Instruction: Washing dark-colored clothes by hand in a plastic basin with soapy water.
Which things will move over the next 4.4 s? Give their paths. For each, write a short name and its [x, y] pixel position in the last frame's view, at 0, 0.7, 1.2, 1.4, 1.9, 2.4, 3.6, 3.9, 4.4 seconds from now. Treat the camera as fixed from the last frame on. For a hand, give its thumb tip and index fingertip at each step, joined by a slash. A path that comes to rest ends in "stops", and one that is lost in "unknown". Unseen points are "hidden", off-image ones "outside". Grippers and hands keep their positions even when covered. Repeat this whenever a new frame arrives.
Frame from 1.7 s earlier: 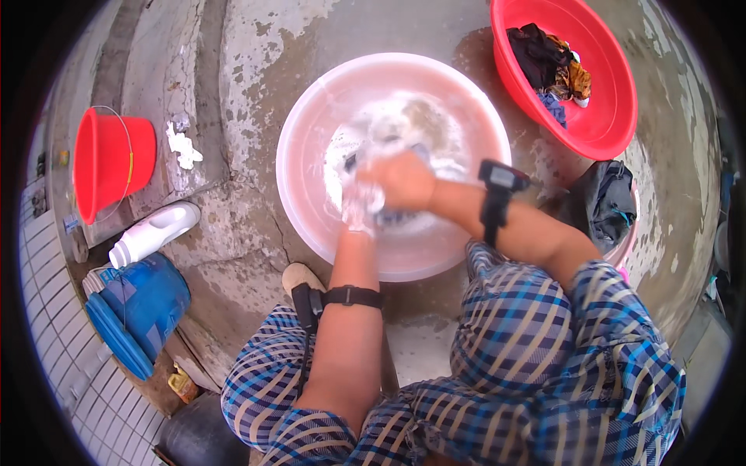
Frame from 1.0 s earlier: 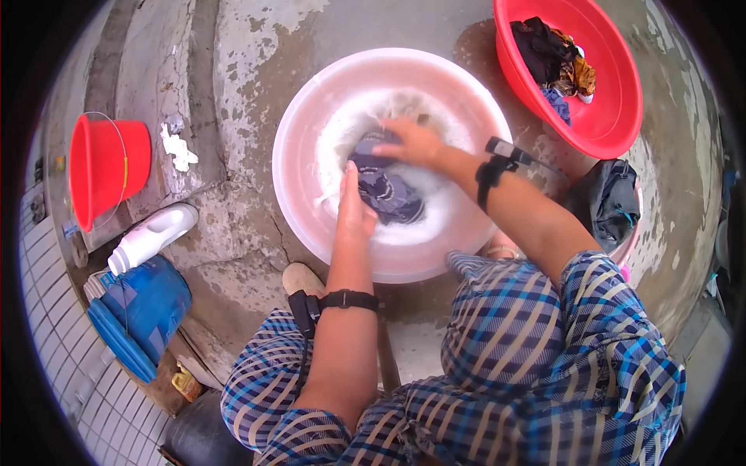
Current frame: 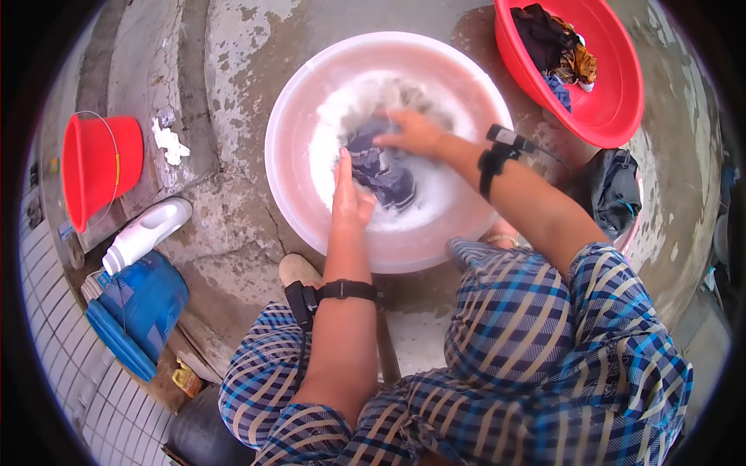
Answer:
navy garment with white stripes: [382, 167] [388, 170] [347, 169] [385, 169] [389, 155] [377, 175] [399, 158] [400, 157] [383, 172]
left hand: [343, 150]/[355, 147] [358, 139]/[373, 138] [330, 168]/[348, 156] [361, 144]/[374, 141] [353, 142]/[373, 146] [352, 141]/[367, 140] [364, 143]/[376, 142] [387, 171]/[367, 124] [361, 148]/[360, 148]
right hand: [380, 133]/[380, 112] [371, 133]/[377, 129] [334, 211]/[331, 195] [362, 130]/[370, 126] [388, 113]/[396, 94] [361, 156]/[363, 144] [376, 121]/[385, 118] [387, 146]/[392, 131] [404, 137]/[400, 118]

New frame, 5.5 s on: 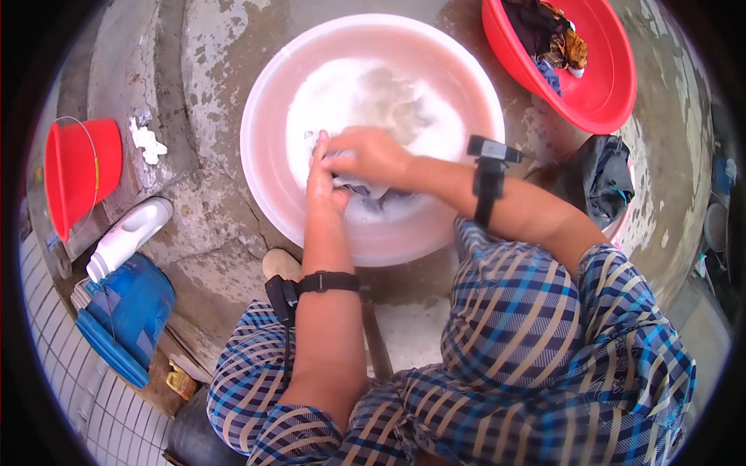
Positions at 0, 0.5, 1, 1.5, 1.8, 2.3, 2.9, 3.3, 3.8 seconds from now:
navy garment with white stripes: [367, 186] [372, 173] [297, 170] [362, 161] [353, 169] [333, 186] [356, 159] [364, 158] [373, 159]
left hand: [325, 136]/[340, 138] [338, 134]/[352, 134] [283, 171]/[296, 157] [334, 133]/[347, 133] [319, 130]/[342, 131] [299, 149]/[317, 139] [328, 128]/[341, 127] [335, 126]/[350, 127] [346, 123]/[360, 120]
right hand: [335, 166]/[334, 160] [341, 133]/[347, 122] [285, 220]/[290, 206] [334, 104]/[345, 99] [330, 151]/[338, 144] [297, 167]/[304, 154] [319, 120]/[332, 117] [334, 95]/[344, 94] [340, 111]/[350, 112]

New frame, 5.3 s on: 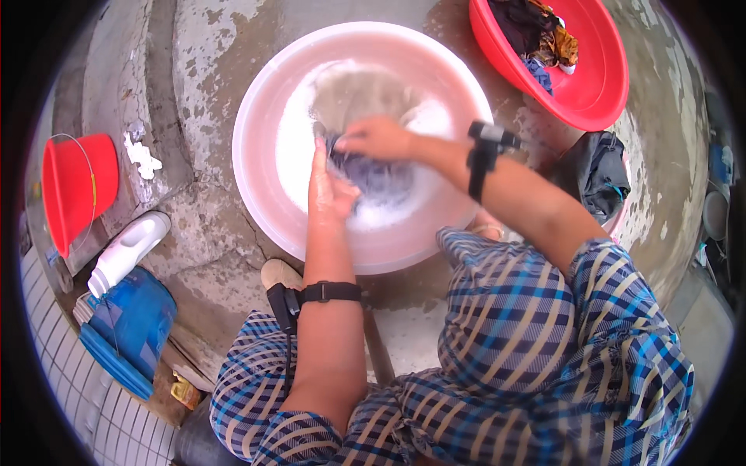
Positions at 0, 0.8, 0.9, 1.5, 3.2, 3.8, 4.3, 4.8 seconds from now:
navy garment with white stripes: [373, 172] [372, 171] [360, 179] [374, 157] [352, 136] [375, 148] [343, 160] [365, 180]
left hand: [329, 141]/[341, 147] [336, 144]/[341, 141] [333, 146]/[339, 145] [342, 138]/[347, 143] [316, 145]/[292, 146] [355, 133]/[355, 126] [316, 157]/[332, 146] [313, 148]/[328, 151]
right hand: [345, 145]/[349, 142] [349, 147]/[348, 136] [341, 169]/[341, 158] [359, 102]/[361, 96] [366, 126]/[356, 86] [350, 106]/[356, 92] [330, 203]/[323, 179] [345, 176]/[337, 148]

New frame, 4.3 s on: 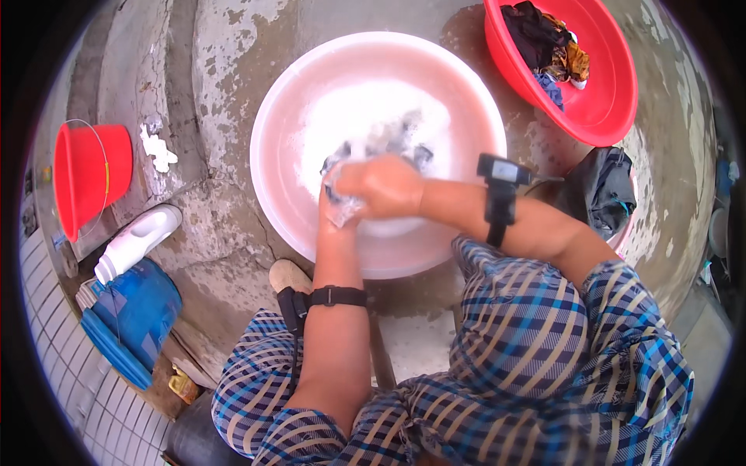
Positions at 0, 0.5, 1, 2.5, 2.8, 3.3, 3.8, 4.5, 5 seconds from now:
navy garment with white stripes: [364, 165] [384, 186] [359, 157] [385, 124] [372, 118] [385, 124] [394, 156] [392, 130] [389, 163]
left hand: [338, 161]/[354, 151] [334, 151]/[349, 156] [338, 152]/[335, 152] [374, 137]/[362, 121] [345, 127]/[329, 110] [357, 137]/[357, 118] [358, 132]/[362, 117] [365, 104]/[362, 99] [381, 131]/[380, 125]
right hand: [349, 206]/[343, 182] [364, 181]/[358, 153] [385, 120]/[392, 100] [427, 147]/[404, 118] [451, 100]/[424, 89] [424, 88]/[397, 93] [400, 110]/[385, 126] [404, 82]/[392, 98] [399, 113]/[383, 124]

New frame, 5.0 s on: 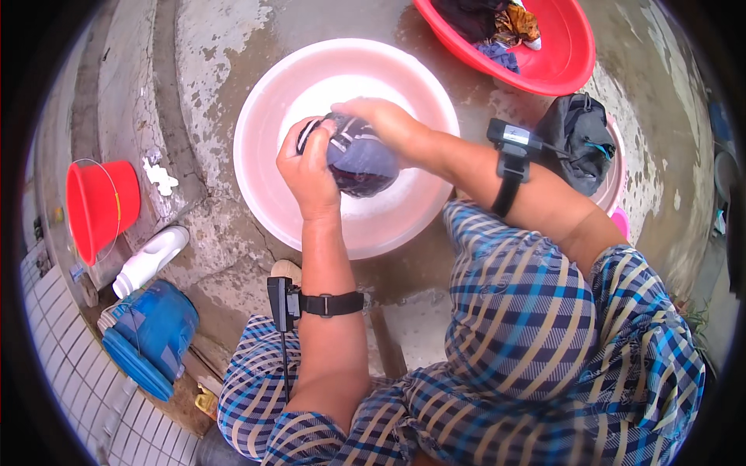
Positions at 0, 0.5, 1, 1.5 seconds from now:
navy garment with white stripes: [358, 157] [353, 158] [502, 42] [499, 52]
left hand: [325, 124]/[326, 119] [325, 124]/[330, 121] [361, 128]/[358, 122] [348, 134]/[347, 131]
right hand: [341, 105]/[333, 120] [341, 107]/[334, 120] [547, 26]/[527, 25] [581, 139]/[596, 141]

